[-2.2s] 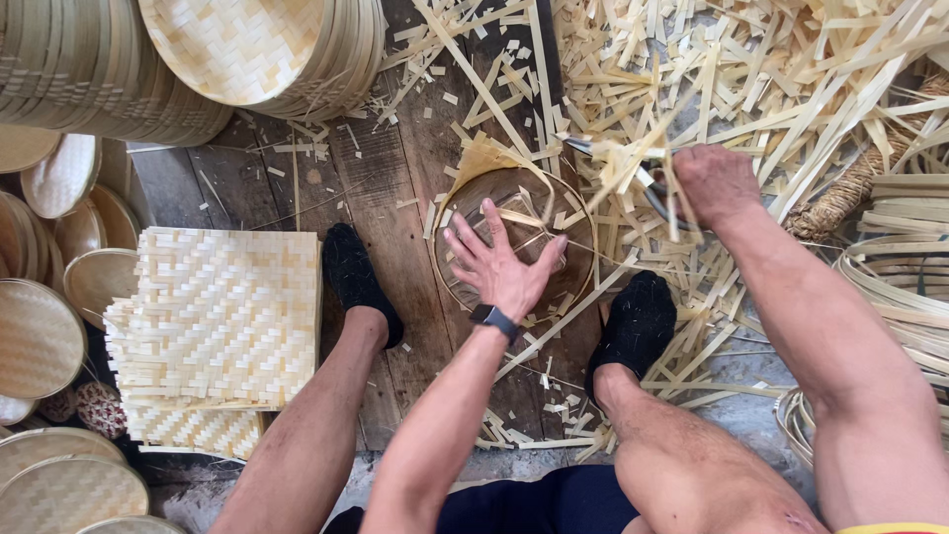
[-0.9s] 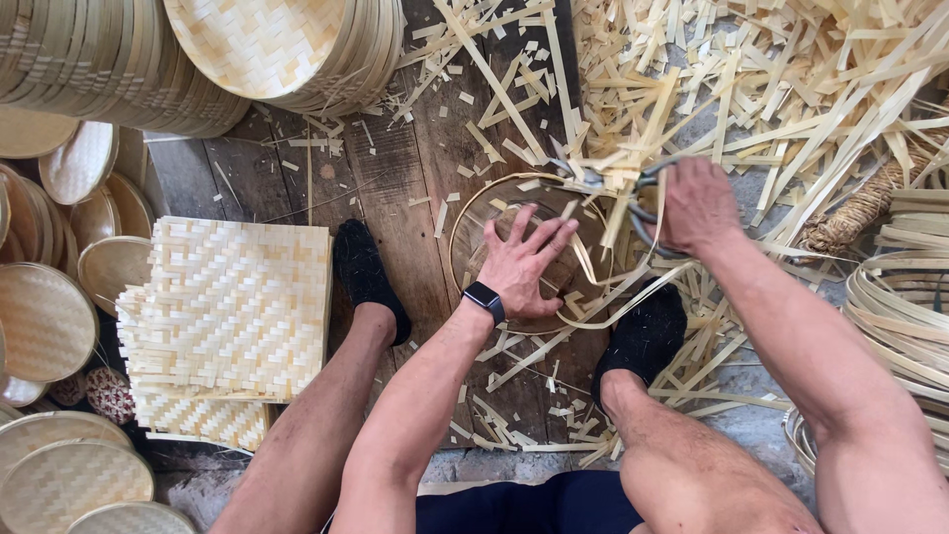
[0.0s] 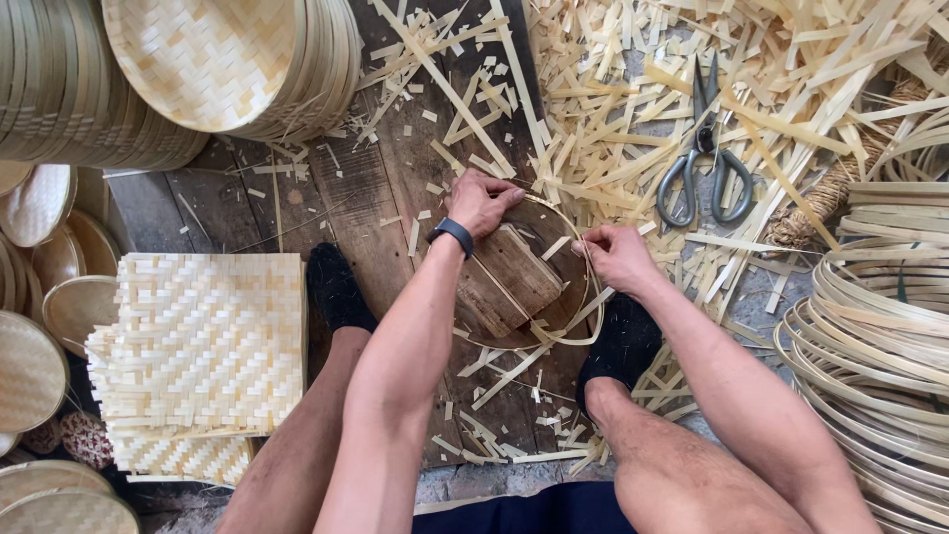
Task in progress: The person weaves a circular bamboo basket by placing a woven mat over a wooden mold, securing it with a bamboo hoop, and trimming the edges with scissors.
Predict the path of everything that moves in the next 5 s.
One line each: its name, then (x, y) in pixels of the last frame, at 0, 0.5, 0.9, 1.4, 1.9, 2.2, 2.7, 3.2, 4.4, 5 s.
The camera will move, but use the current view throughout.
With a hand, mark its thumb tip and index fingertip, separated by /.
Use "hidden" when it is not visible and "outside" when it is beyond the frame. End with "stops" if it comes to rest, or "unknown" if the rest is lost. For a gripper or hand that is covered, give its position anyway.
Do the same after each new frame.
round wooden mold: (515, 270) (509, 271) (503, 276) (495, 271) (514, 261) (504, 259) (498, 259) (488, 250) (540, 273) hidden
round woven bamboo basket: (515, 270) (509, 271) (503, 275) (496, 270) (516, 258) (507, 256) (502, 255) (472, 234) (424, 248) (482, 247)
long bamboo offcut strip: (581, 329) (597, 336) (580, 356) hidden hidden hidden hidden hidden hidden hidden
left hand: (520, 191)/(512, 191) (451, 187)/(453, 191) (430, 269)/(427, 267) (428, 302)/(436, 319) (463, 310)/(475, 310) (461, 305)/(471, 307) (497, 322)/(498, 324) (474, 312)/(442, 268) (328, 197)/(340, 192) (414, 300)/(393, 273)
right hand: (583, 246)/(584, 245) (608, 236)/(589, 258) (657, 228)/(656, 260) (558, 394)/(562, 387) (584, 282)/(605, 267) (572, 280)/(576, 279) (568, 286)/(570, 281) (488, 272)/(563, 197) (599, 285)/(574, 293) (576, 275)/(583, 268)

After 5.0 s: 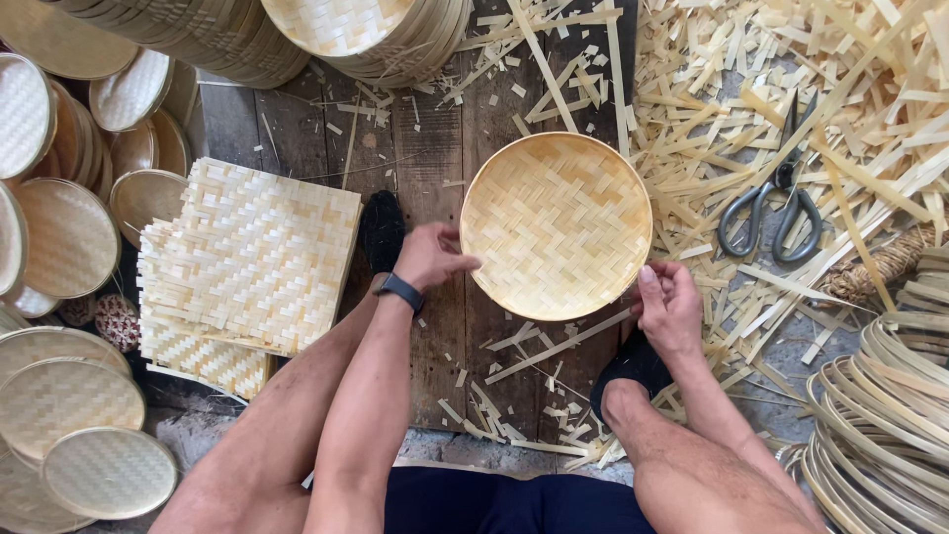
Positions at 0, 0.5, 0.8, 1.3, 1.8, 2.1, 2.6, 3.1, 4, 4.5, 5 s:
large metal scissors: (780, 184) (780, 184) (780, 184) (780, 184) (782, 227) (725, 273) (671, 229) (670, 232) (764, 210) stops
round woven bamboo basket: (556, 225) (570, 228) (572, 227) (541, 253) (563, 289) (557, 281) (562, 273) (566, 275) (548, 277) (540, 85) outside
left hand: (475, 263)/(459, 234) (466, 247)/(462, 239) (472, 239)/(473, 234) (447, 214)/(436, 202) (513, 215)/(514, 205) (531, 196)/(536, 186) (557, 193)/(563, 176) (571, 191)/(572, 188) (448, 305)/(480, 287) (451, 159)/(456, 144) (349, 27)/(371, 22)
right hand: (642, 272)/(647, 269) (640, 276)/(650, 275) (634, 280)/(649, 280) (697, 245)/(721, 238) (753, 270)/(758, 261) (697, 301)/(739, 293) (676, 256)/(723, 245) (694, 246)/(726, 245) (680, 299)/(691, 288) (634, 311)/(641, 307) (631, 309)/(638, 305)

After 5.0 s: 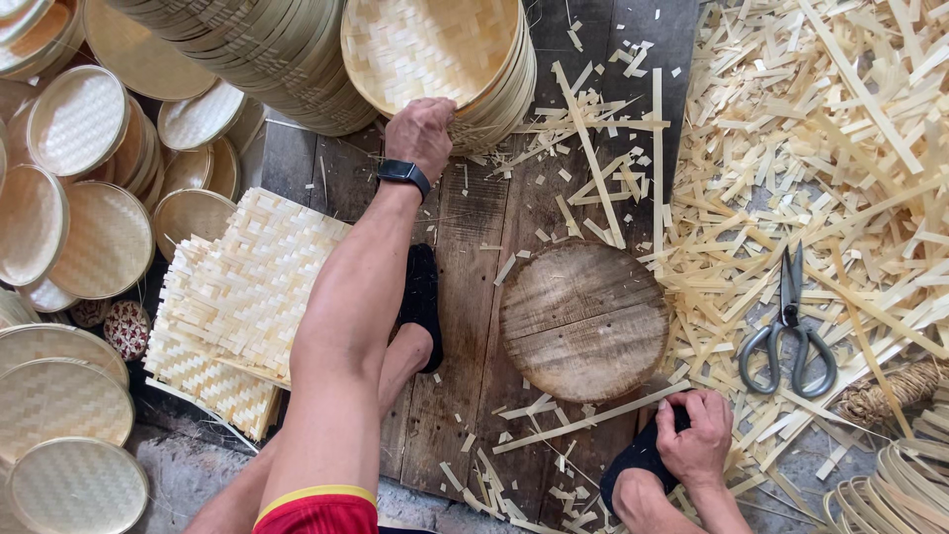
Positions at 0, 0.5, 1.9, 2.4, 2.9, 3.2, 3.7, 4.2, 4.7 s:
round woven bamboo basket: (432, 37) (432, 33) (442, 97) stops
square woven bamboo mat: (267, 274) (267, 274) (238, 195) (616, 322) (607, 304) (609, 298) (599, 311) (608, 327) (608, 327)
left hand: (434, 109)/(454, 107) (445, 115)/(457, 105) (246, 215)/(249, 198) (603, 438)/(642, 410) (514, 305)/(509, 300) (556, 339)/(530, 329) (568, 394)/(571, 392) (621, 433)/(614, 434) (664, 418)/(662, 422)
right hand: (665, 405)/(672, 403) (666, 401)/(673, 398) (672, 400)/(679, 399) (690, 355)/(683, 349) (683, 345)/(689, 337) (683, 341)/(692, 334) (801, 385)/(827, 375) outside outside

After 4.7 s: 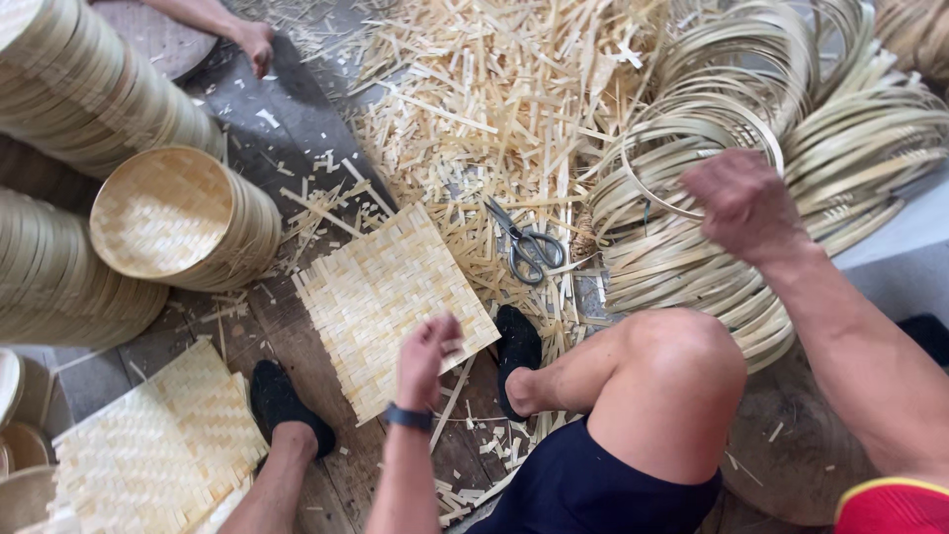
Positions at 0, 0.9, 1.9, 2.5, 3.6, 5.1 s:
square woven bamboo mat: (394, 309) (394, 309) (394, 309) (394, 309) (394, 309) (410, 283)
thin bamboo hoop: (700, 157) (424, 361) (395, 315) (381, 309) (409, 307) (403, 294)
left hand: (446, 316)/(455, 324) (325, 313)/(317, 346) (311, 336)/(336, 343) (311, 349)/(314, 335) (360, 341)/(354, 338) (385, 252)/(385, 248)
right hand: (714, 188)/(690, 182) (455, 239)/(502, 262) (466, 230)/(467, 260) (454, 265)/(457, 258) (468, 275)/(471, 267) (419, 385)/(391, 341)

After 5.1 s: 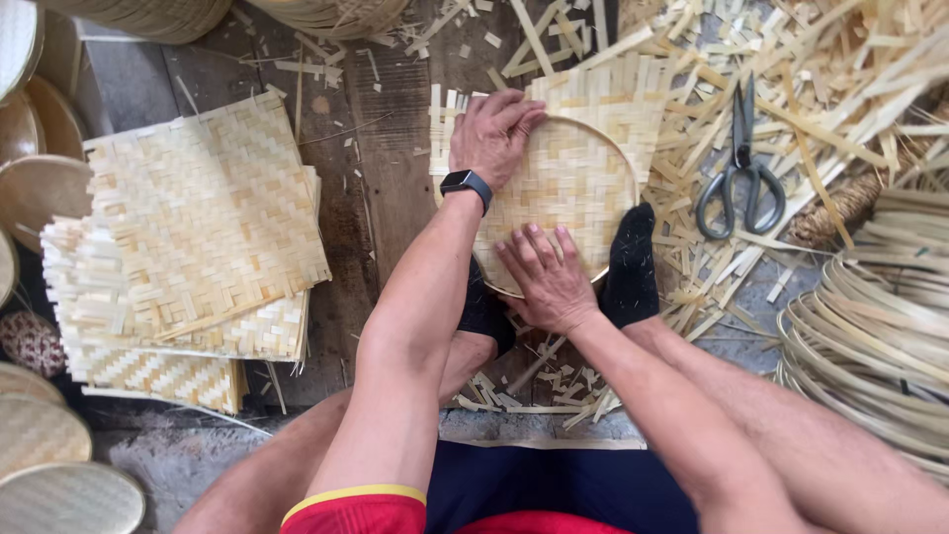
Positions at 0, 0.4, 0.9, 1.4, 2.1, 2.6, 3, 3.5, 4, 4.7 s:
large metal scissors: (741, 166) (741, 166) (741, 166) (741, 166) (741, 166) (741, 166) (741, 166) (686, 194) (693, 241) (621, 183)
round wooden mold: hidden hidden hidden hidden hidden hidden (531, 216) (511, 213) (536, 202) (534, 199)
square woven bamboo mat: (555, 181) (552, 192) (548, 184) (534, 210) (532, 219) (507, 221) (513, 214) (503, 209) (530, 197) (526, 198)
thin bamboo hoop: (552, 208) (552, 212) (545, 206) (537, 208) (535, 217) (512, 222) (521, 229) (511, 213) (536, 202) (534, 199)
left hand: (544, 119)/(540, 108) (539, 118)/(534, 106) (540, 121)/(538, 107) (540, 113)/(528, 129) (502, 124)/(485, 151) (504, 176)/(477, 158) (486, 267)/(503, 252) (557, 248)/(492, 171) (559, 255)/(554, 157) (565, 224)/(520, 151)
right hand: (505, 301)/(497, 243) (530, 275)/(513, 236) (487, 285)/(501, 243) (555, 119)/(556, 124) (591, 127)/(584, 165) (662, 119)/(669, 151) (746, 207)/(746, 207) (678, 239)/(688, 234) (677, 246)/(693, 256) (638, 196)/(665, 189)

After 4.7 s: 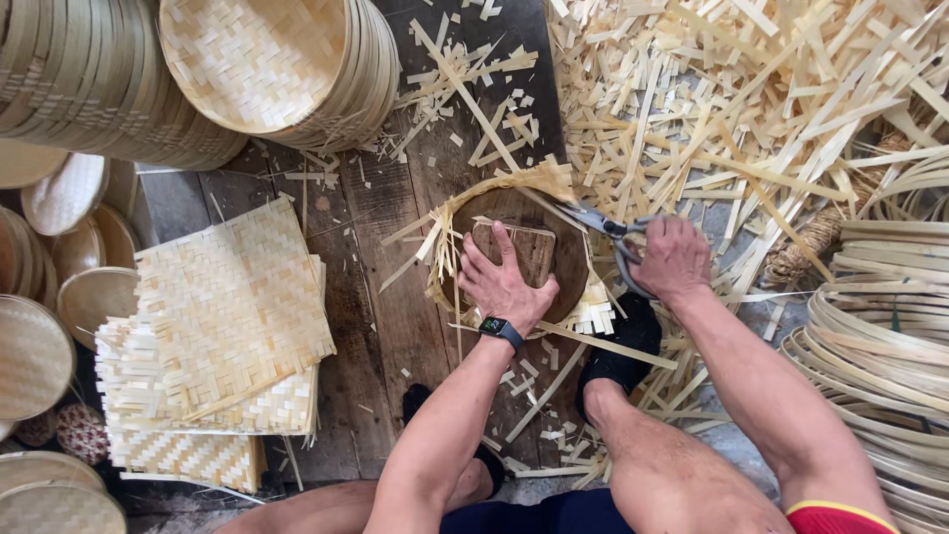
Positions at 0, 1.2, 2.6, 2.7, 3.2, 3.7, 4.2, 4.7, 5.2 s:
large metal scissors: (611, 231) (624, 216) (612, 216) (606, 209) (630, 214) (627, 217) (623, 216) (599, 202) (585, 206)
round wooden mold: (515, 258) (526, 263) (528, 263) (534, 266) (534, 268) (528, 264) stops
square woven bamboo mat: (515, 255) (526, 263) (528, 263) (534, 266) (534, 268) (528, 264) stops
thin bamboo hoop: (515, 258) (526, 263) (528, 263) (534, 266) (534, 268) (528, 264) stops
left hand: (551, 278)/(492, 218) (562, 271)/(473, 232) (568, 273)/(489, 221) (573, 287)/(509, 219) (555, 317)/(543, 222) (568, 274)/(497, 216) (572, 296)/(538, 223) (551, 317)/(561, 245) (521, 335)/(566, 269)
right hand: (627, 244)/(654, 235) (640, 224)/(671, 207) (635, 232)/(660, 215) (638, 215)/(646, 201) (654, 208)/(666, 219) (645, 215)/(661, 201) (648, 214)/(662, 205) (626, 218)/(653, 200) (617, 225)/(637, 194)

